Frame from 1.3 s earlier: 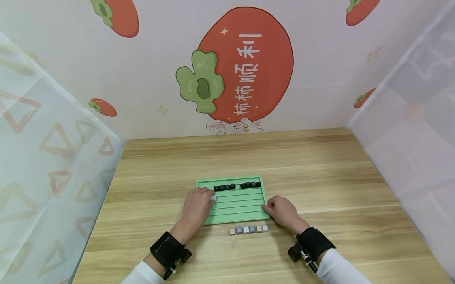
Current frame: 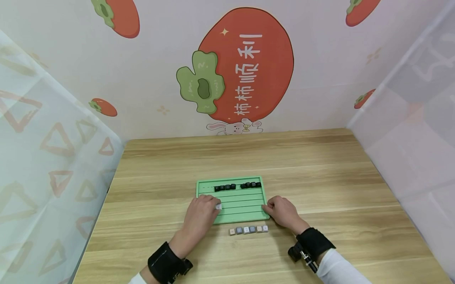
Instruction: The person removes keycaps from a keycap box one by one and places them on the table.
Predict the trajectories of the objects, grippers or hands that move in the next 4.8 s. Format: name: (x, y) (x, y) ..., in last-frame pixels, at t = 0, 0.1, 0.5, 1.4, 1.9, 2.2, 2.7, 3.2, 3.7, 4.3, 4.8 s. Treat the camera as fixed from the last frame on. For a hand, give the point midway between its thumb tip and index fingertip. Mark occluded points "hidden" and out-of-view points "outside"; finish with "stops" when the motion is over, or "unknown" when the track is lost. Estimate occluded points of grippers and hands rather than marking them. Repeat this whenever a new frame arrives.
pale lavender keycap: (218, 207) (219, 208) (220, 214) (223, 225) (221, 227) (221, 229) stops
left hand: (217, 208) (217, 210) (218, 216) (220, 227) (218, 229) (218, 231) (219, 235) (220, 235) (221, 234) (224, 228) (224, 219)

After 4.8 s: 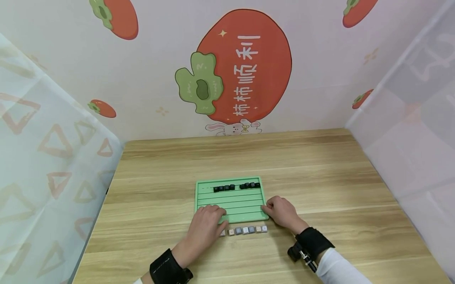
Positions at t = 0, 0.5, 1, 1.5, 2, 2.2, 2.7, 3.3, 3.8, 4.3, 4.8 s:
left hand: (224, 219) (225, 209) (227, 202) (236, 196) (242, 191) (245, 189) (252, 186) stops

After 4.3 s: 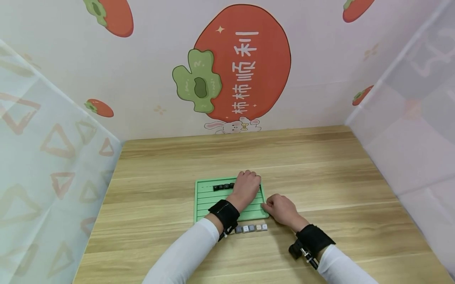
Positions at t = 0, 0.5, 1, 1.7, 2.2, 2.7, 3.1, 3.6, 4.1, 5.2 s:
black keycap: (259, 185) (260, 186) (259, 183) (257, 183) (256, 185) (257, 193) (258, 199) (261, 208) (265, 218) hidden
left hand: (253, 185) (253, 185) (255, 184) (253, 186) (254, 188) (256, 196) (257, 201) (259, 210) (264, 220) (263, 235)

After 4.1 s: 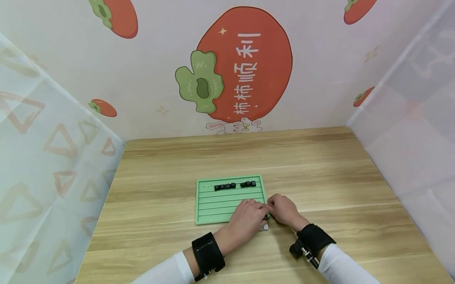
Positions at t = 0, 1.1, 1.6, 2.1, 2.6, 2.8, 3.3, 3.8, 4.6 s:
black keycap: (266, 218) hidden hidden hidden (266, 237) stops
left hand: (264, 219) (264, 235) (263, 236) (265, 234) (266, 223) (265, 217) (259, 206) (257, 198) (254, 185)

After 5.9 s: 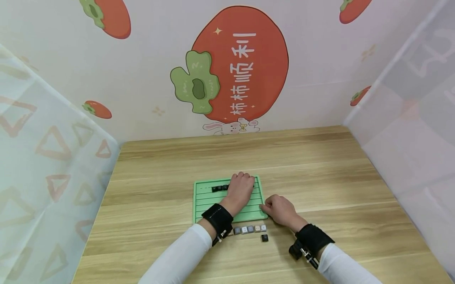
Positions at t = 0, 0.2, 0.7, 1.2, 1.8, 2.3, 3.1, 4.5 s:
black keycap: (253, 186) (253, 186) (255, 186) (257, 188) (254, 189) (253, 197) (256, 213) hidden
left hand: (247, 187) (247, 186) (249, 185) (251, 187) (251, 191) (250, 199) (251, 215) (257, 238)

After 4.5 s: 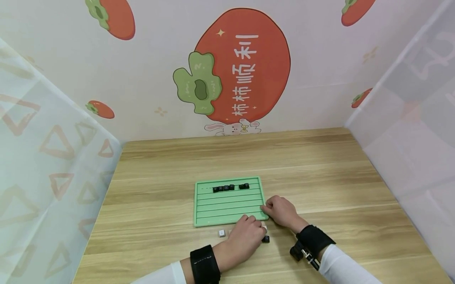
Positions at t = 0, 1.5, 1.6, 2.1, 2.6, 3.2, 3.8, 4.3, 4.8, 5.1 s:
left hand: (257, 238) (259, 237) (260, 236) (256, 226) (251, 216) (244, 208) (243, 202) (244, 194) (243, 187) (243, 185)

